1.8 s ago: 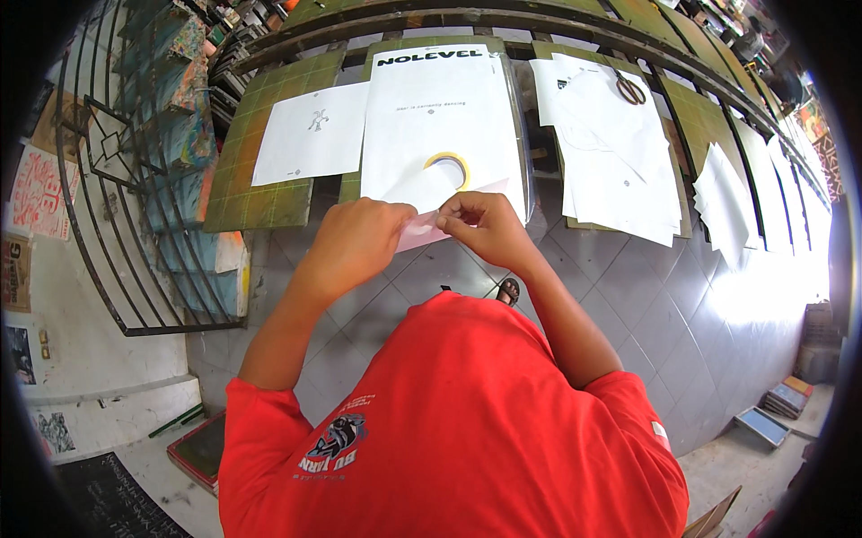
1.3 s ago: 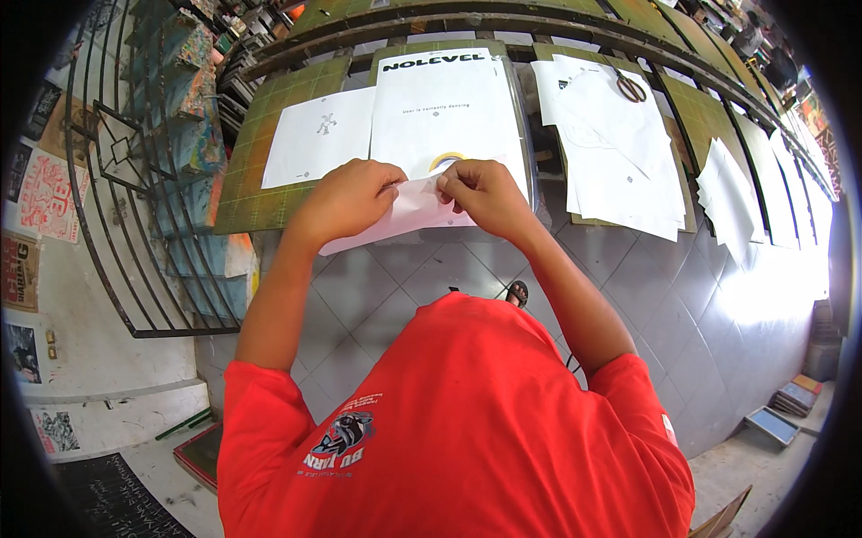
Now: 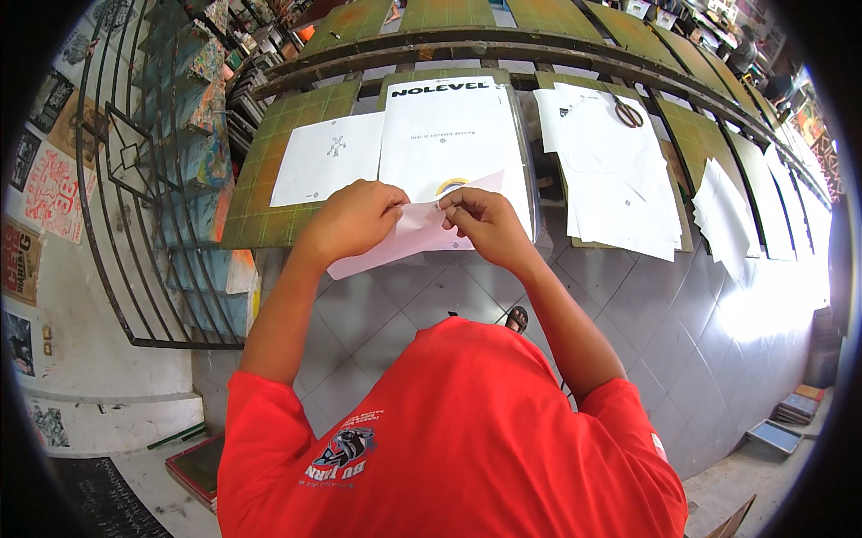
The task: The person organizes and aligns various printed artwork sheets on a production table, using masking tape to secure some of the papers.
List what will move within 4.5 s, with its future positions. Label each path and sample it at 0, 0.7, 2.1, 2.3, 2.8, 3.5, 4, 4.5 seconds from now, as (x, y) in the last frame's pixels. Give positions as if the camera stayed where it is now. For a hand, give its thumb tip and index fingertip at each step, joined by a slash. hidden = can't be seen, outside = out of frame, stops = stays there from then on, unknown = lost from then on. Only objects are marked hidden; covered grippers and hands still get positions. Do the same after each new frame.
white sheet with small sketch: (418, 229) (412, 226) (366, 162) (346, 162) (301, 136) (419, 81) (482, 65) (457, 153)
left hand: (395, 213)/(400, 208) (393, 209)/(399, 205) (305, 132)/(307, 126) (279, 115)/(281, 109) (222, 48)/(217, 51) outside (395, 77)/(406, 61) (440, 210)/(442, 198)
right hand: (451, 210)/(442, 210) (454, 209)/(448, 201) (545, 375)/(533, 358) (552, 389)/(529, 361) (543, 359)/(532, 335) (560, 344)/(552, 328) (578, 294)/(571, 278) (552, 263)/(541, 247)

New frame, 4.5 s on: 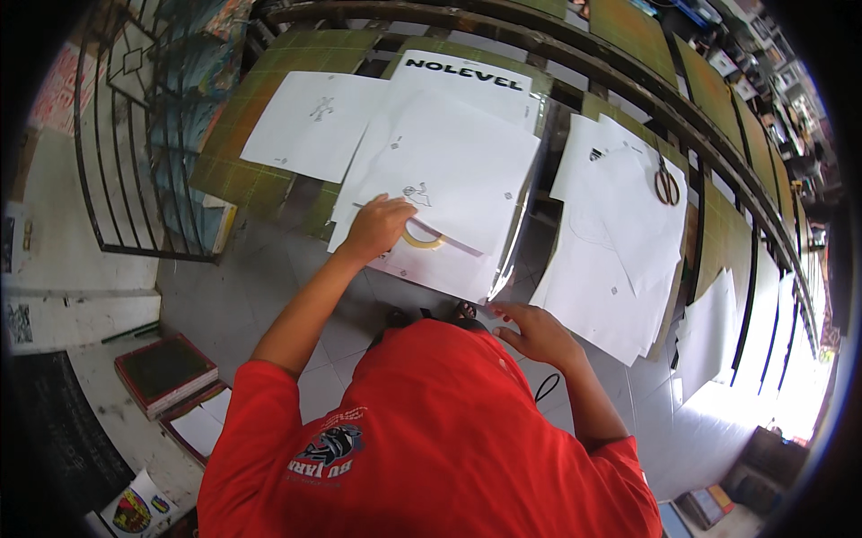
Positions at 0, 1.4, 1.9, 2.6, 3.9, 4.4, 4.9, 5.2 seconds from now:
white sheet with small sketch: (444, 168) (440, 242) (440, 242) (440, 242) (440, 242) (440, 242) hidden hidden
white sheet with cartoon figure: (312, 124) (320, 95) (433, 140) (445, 163) stops
blank white sheet: (626, 215) (626, 215) (626, 215) (626, 215) (640, 220) (690, 300) (656, 368) (716, 342)
left hand: (406, 222)/(413, 209) (307, 138)/(311, 110) (421, 193)/(438, 166) (423, 231)/(432, 199) (334, 321)/(337, 314) (352, 374)/(355, 363) (615, 363)/(616, 323) (591, 262)/(583, 231)
right hand: (498, 332)/(495, 307) (355, 228)/(367, 210) (470, 193)/(477, 190) (629, 280)/(647, 268) (658, 262)/(679, 253) (676, 370)/(683, 361) (678, 385)/(693, 373) (722, 362)/(737, 359)

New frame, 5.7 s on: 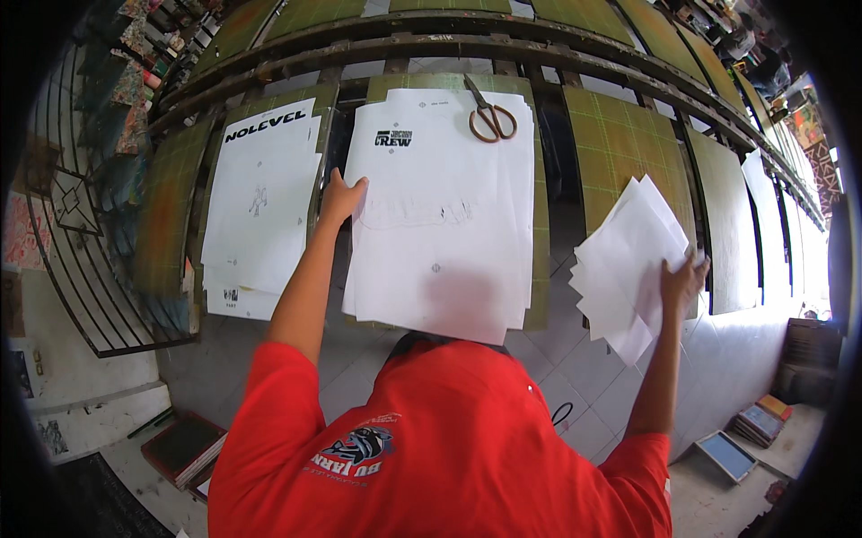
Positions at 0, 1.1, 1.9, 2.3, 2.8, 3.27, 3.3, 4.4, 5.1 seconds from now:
scissors: (486, 113) (615, 173) (652, 270) stops
white sheet with CREW logo: (418, 164) (407, 161) (396, 177) (418, 180) (450, 191) (464, 216) (464, 217) (630, 173) (670, 186)
bunch of large sheets with outline lettering: (438, 229) (438, 229) (438, 229) (438, 229) (438, 229) (438, 229) (438, 229) (443, 216) (490, 223)
left hand: (365, 179)/(333, 167) (342, 177)/(339, 174) (333, 191)/(331, 183) (349, 192)/(348, 185) (371, 206)/(376, 194) (386, 224)/(390, 213) (386, 224)/(390, 213) (381, 226)/(356, 198) (428, 224)/(428, 202)
right hand: (665, 263)/(695, 247) (608, 200)/(617, 199) (647, 292)/(656, 294) (605, 259)/(620, 246) (520, 214)/(547, 196) (547, 231)/(547, 231) (547, 231)/(546, 232) (655, 229)/(654, 227) (678, 250)/(677, 250)

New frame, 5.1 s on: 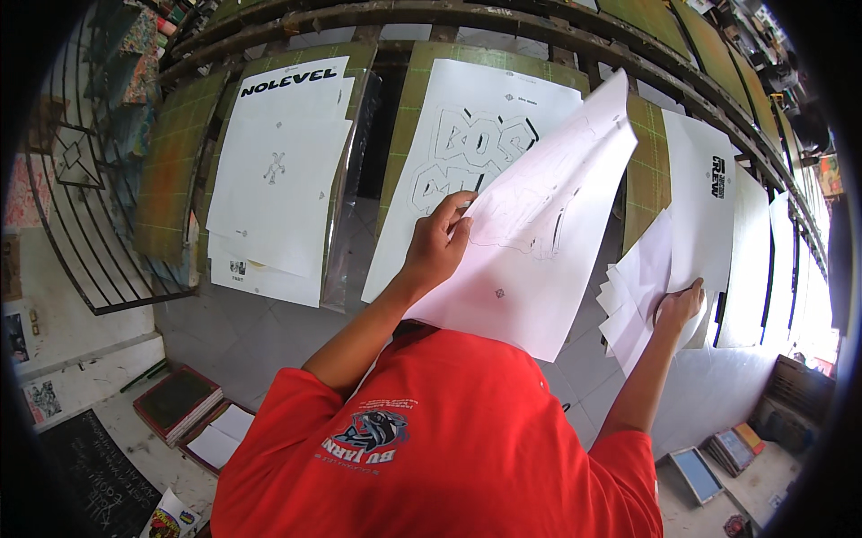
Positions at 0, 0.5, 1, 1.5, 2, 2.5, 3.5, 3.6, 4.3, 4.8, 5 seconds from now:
white sheet with CREW logo: (700, 208) (653, 187) (532, 229) (492, 256) (466, 254) (429, 242) hidden hidden (440, 264) hidden hidden
bunch of large sheets with outline lettering: (532, 229) (487, 204) (470, 166) (486, 156) (477, 151) (466, 157) (455, 186) (453, 186) (473, 186) (418, 188) (433, 188)
left hand: (467, 221)/(469, 197) (416, 187)/(409, 163) (406, 223)/(381, 199) (406, 243)/(381, 224) (403, 232)/(378, 215) (519, 206)/(507, 198) (470, 175)/(472, 160) (468, 174)/(471, 162) (506, 194)/(495, 203) (432, 156)/(427, 164) (449, 168)/(444, 176)
right hand: (700, 279)/(698, 277) (671, 269)/(670, 264) (601, 272)/(597, 269) (572, 272)/(568, 274) (526, 265)/(529, 255) (492, 267)/(503, 257) (548, 263)/(560, 246) (547, 263)/(559, 245) (490, 270)/(500, 240) (539, 270)/(560, 255) (544, 264)/(563, 251)

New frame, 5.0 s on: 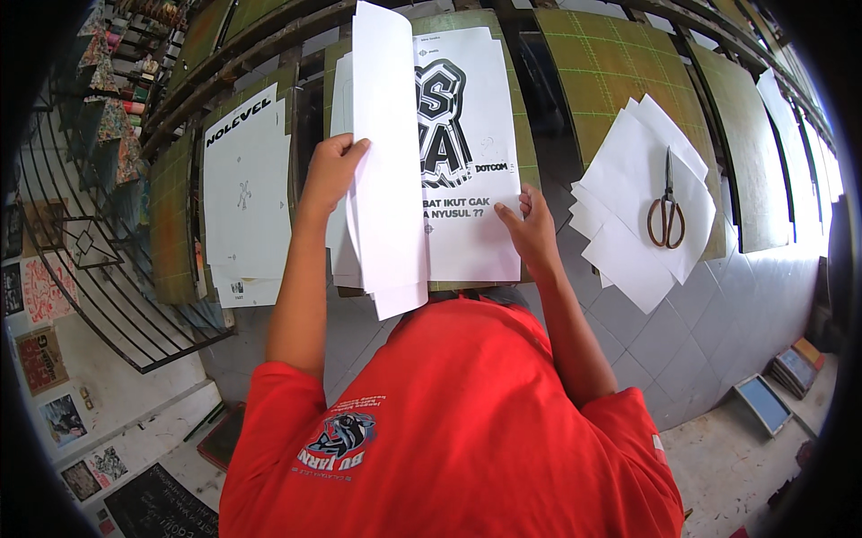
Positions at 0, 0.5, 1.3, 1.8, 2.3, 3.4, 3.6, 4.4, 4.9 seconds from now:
bunch of large sheets with outline lettering: (384, 168) (414, 165) (421, 164) (411, 167) (348, 167) (374, 164) (407, 165) (372, 115) (372, 115)
large sheet with bold graphic and slogan: (458, 161) (467, 158) (473, 158) (443, 181) (374, 167) (433, 141) (457, 165) hidden hidden
left hand: (366, 143)/(368, 151) (407, 144)/(404, 151) (418, 143)/(414, 143) (428, 137)/(421, 143) (320, 134)/(320, 133) (357, 125)/(363, 124) (416, 126)/(415, 112) (382, 361)/(379, 351) (416, 446)/(423, 448)
right hand: (499, 204)/(523, 186) (488, 209)/(510, 180) (495, 211)/(498, 198) (435, 210)/(452, 189) (510, 211)/(520, 198) (513, 190)/(508, 184) (524, 194)/(516, 186) (472, 222)/(465, 190) (349, 358)/(337, 349)

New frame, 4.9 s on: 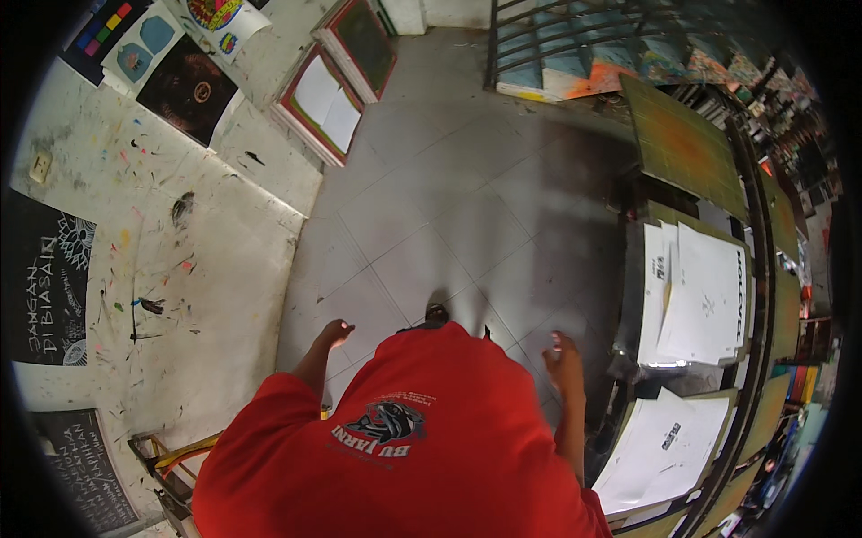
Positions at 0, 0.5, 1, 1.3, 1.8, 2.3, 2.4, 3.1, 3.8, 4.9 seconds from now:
white sheet with cartoon figure: (700, 293) (700, 293) (700, 293) (700, 293) (700, 293) (700, 293) (700, 293) (700, 293) (695, 297) (700, 178)
left hand: (357, 325)/(348, 327) (400, 277)/(393, 279) (396, 225)/(392, 232) (394, 207)/(395, 210) (399, 93)/(397, 95) (518, 118)/(518, 123) (523, 110)/(522, 113) (669, 185)/(682, 188) (670, 246)/(674, 236) (683, 129)/(694, 127)
right hand: (547, 351)/(555, 336) (507, 264)/(510, 248) (540, 157)/(540, 145) (531, 133)/(536, 127) (522, 165)/(535, 170) (586, 189)/(595, 195) (628, 231)/(633, 238) (661, 345)/(665, 360) (657, 338)/(645, 368) (687, 226)/(697, 253)

